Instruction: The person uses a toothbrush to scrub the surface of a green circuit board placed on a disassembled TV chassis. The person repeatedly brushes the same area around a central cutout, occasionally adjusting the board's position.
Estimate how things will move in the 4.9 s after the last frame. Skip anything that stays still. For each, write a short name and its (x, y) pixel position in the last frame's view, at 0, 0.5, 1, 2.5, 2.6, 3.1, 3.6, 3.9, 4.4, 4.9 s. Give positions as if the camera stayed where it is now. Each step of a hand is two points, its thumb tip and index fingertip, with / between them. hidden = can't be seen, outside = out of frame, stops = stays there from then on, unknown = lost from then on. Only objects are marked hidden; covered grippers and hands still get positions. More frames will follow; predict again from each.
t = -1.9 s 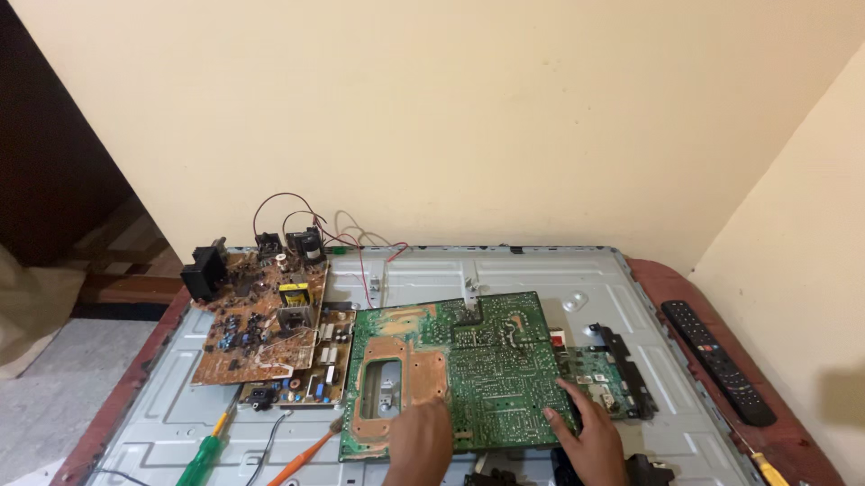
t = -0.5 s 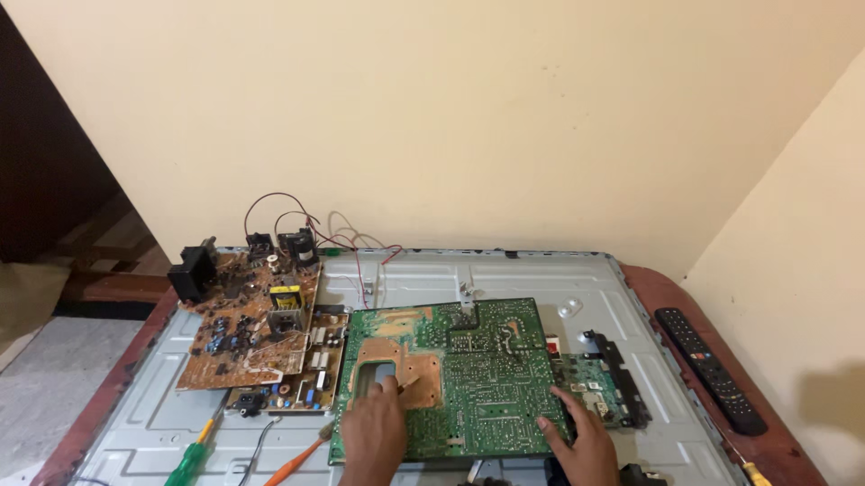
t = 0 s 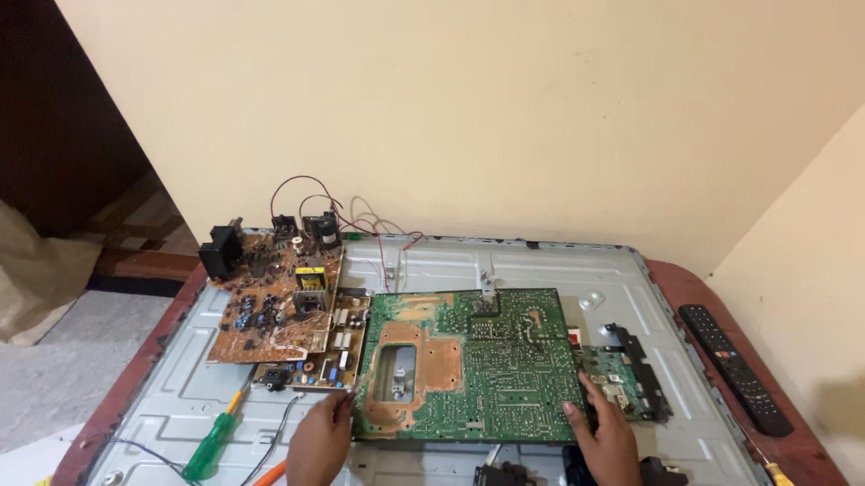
thin metal scraper tool: (354, 387) (360, 391) (359, 437) (346, 421) (355, 425) (359, 432) (346, 410) (357, 422) (352, 417) (353, 414)
left hand: (348, 402)/(346, 396) (348, 412)/(348, 401) (351, 471)/(352, 441) (340, 449)/(351, 419) (343, 458)/(356, 424) (347, 459)/(353, 440) (339, 449)/(346, 417) (336, 447)/(355, 419) stops

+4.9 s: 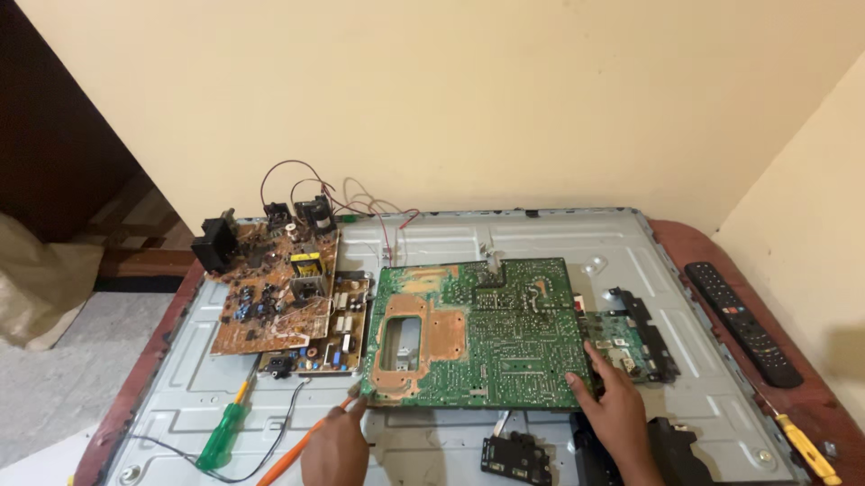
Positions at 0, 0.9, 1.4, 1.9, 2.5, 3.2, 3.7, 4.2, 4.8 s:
left hand: (346, 429)/(361, 400) (358, 434)/(371, 405) (357, 448)/(369, 410) (357, 443)/(371, 404) (348, 445)/(366, 404) (342, 425)/(356, 413) (347, 427)/(362, 408) (352, 424)/(358, 425) (353, 433)/(364, 420)

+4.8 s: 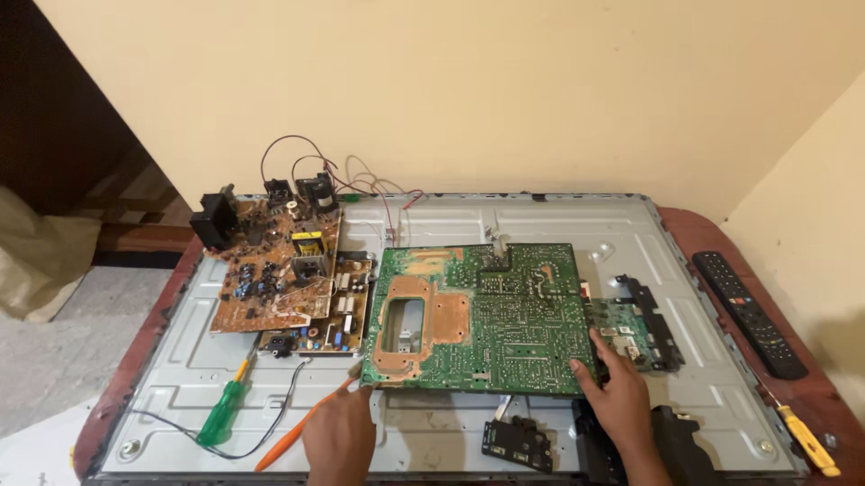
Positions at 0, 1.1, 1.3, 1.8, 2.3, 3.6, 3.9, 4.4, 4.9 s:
orange toothbrush: (300, 427) (300, 427) (300, 427) (300, 427) (300, 427) (312, 423) (313, 433) (313, 446) (314, 457)
left hand: (356, 407)/(367, 396) (354, 411)/(368, 385) (350, 416)/(367, 386) (347, 405)/(360, 385) (352, 392)/(356, 387) (353, 380)/(371, 380) (340, 377)/(351, 367) (352, 373)/(352, 378) (362, 370)/(358, 375)

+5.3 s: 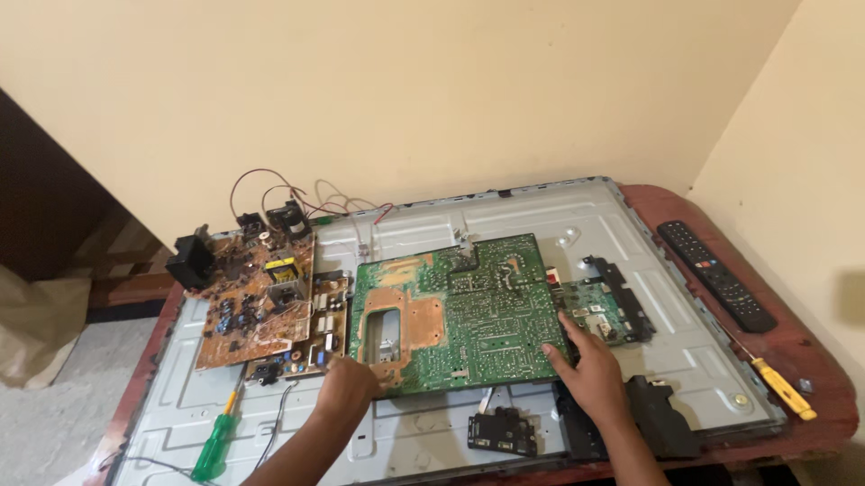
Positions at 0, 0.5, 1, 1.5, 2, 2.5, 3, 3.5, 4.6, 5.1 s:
thin metal scraper tool: (388, 385) (375, 378) (387, 387) (386, 383) hidden hidden hidden hidden (322, 416) (321, 413)
left hand: (366, 392)/(347, 391) (350, 379)/(345, 385) (350, 389)/(353, 393) (380, 387)/(349, 390) (339, 387)/(344, 390) (343, 393)/(348, 391) stops

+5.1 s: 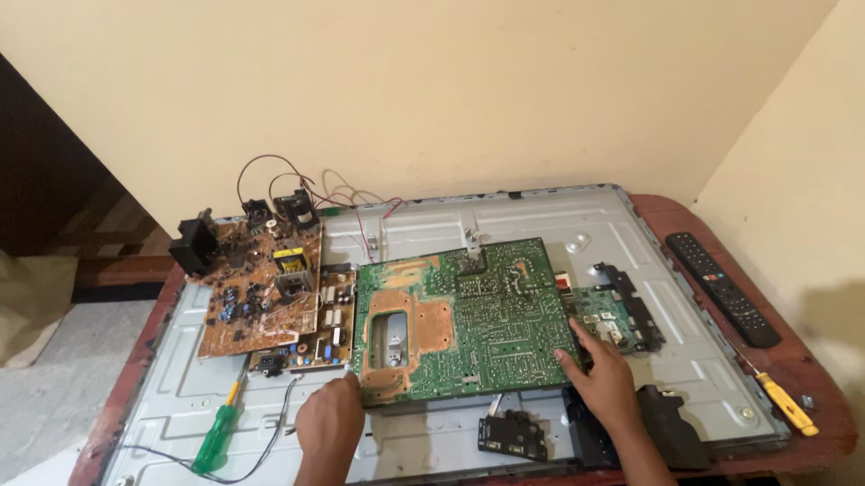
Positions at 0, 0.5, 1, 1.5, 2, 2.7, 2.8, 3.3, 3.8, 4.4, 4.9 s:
right hand: (557, 355)/(575, 321) (552, 352)/(568, 318) (389, 393)/(385, 359) (385, 392)/(382, 358) (401, 384)/(372, 361) stops

